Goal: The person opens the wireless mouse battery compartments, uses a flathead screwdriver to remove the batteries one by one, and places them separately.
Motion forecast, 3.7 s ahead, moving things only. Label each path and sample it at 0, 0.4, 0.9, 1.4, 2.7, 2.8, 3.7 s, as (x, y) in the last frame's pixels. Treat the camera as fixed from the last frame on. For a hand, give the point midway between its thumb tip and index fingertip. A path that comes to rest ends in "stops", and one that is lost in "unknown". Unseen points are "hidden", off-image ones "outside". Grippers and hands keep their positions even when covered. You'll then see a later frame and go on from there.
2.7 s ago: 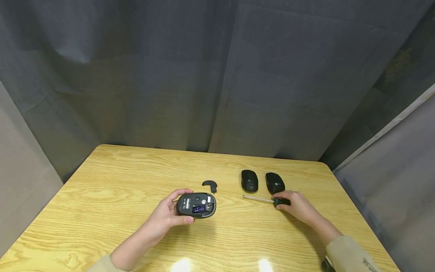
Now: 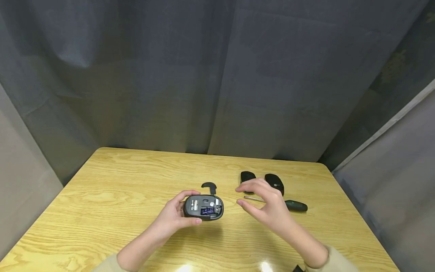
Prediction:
black wireless mouse: (203, 207) (206, 208) (205, 208) (205, 208) (191, 190) (189, 189) (182, 180)
blue AA battery: (209, 210) (212, 211) (212, 212) (212, 213) (229, 188) (229, 186) (229, 183)
left hand: (207, 205) (209, 205) (211, 206) (210, 206) (196, 190) (195, 188) (188, 178)
right hand: (242, 195) (232, 202) (225, 209) (224, 212) (242, 188) (242, 187) (241, 182)

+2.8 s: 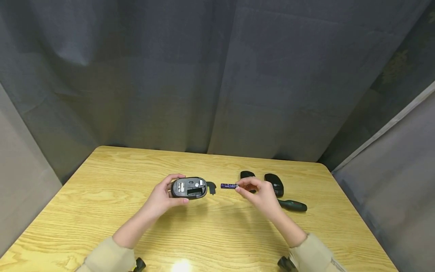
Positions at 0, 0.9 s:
black wireless mouse: (189, 188) (182, 179)
left hand: (194, 187) (187, 178)

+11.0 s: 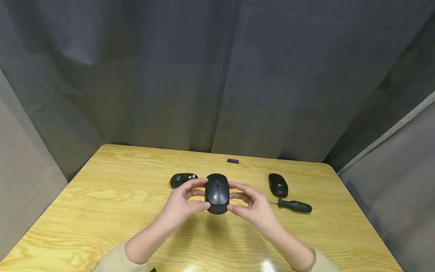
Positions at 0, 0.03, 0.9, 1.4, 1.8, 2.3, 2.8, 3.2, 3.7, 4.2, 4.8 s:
black wireless mouse: (217, 193) (217, 194) (213, 209) (211, 212) (213, 214) (213, 213) (213, 216) (213, 219) (212, 224) (212, 228) (213, 233)
curved black battery cover: hidden hidden hidden hidden hidden hidden (216, 205) (216, 205) (215, 210) (215, 213) (218, 217)
left hand: (216, 190) (215, 191) (211, 206) (212, 210) (212, 212) (213, 212) (213, 212) (213, 212) (213, 217) (214, 221) (215, 223)
right hand: (233, 194) (233, 194) (229, 208) (228, 210) (229, 212) (229, 212) (229, 211) (229, 211) (227, 214) (225, 213) (221, 218)

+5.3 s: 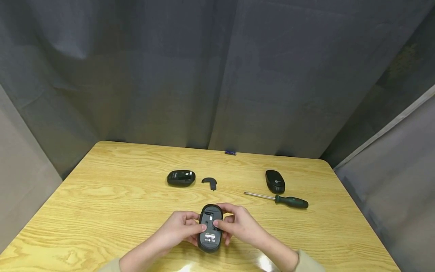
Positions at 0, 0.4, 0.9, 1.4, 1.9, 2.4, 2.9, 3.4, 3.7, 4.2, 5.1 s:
black wireless mouse: (210, 229) (211, 228) (209, 231) (199, 227) (193, 222) (191, 221) (191, 221) (191, 220) (191, 220) stops
curved black battery cover: (215, 210) (217, 206) (220, 195) (219, 198) (215, 202) (212, 204) (211, 206) (211, 209) (211, 208) (211, 206) (211, 203)
left hand: (213, 220) (214, 219) (211, 222) (202, 218) (196, 215) stops
right hand: (219, 213) (220, 208) (225, 198) (225, 200) (220, 203) (218, 204) (221, 208) (219, 208) (219, 208) (219, 207) (225, 190)

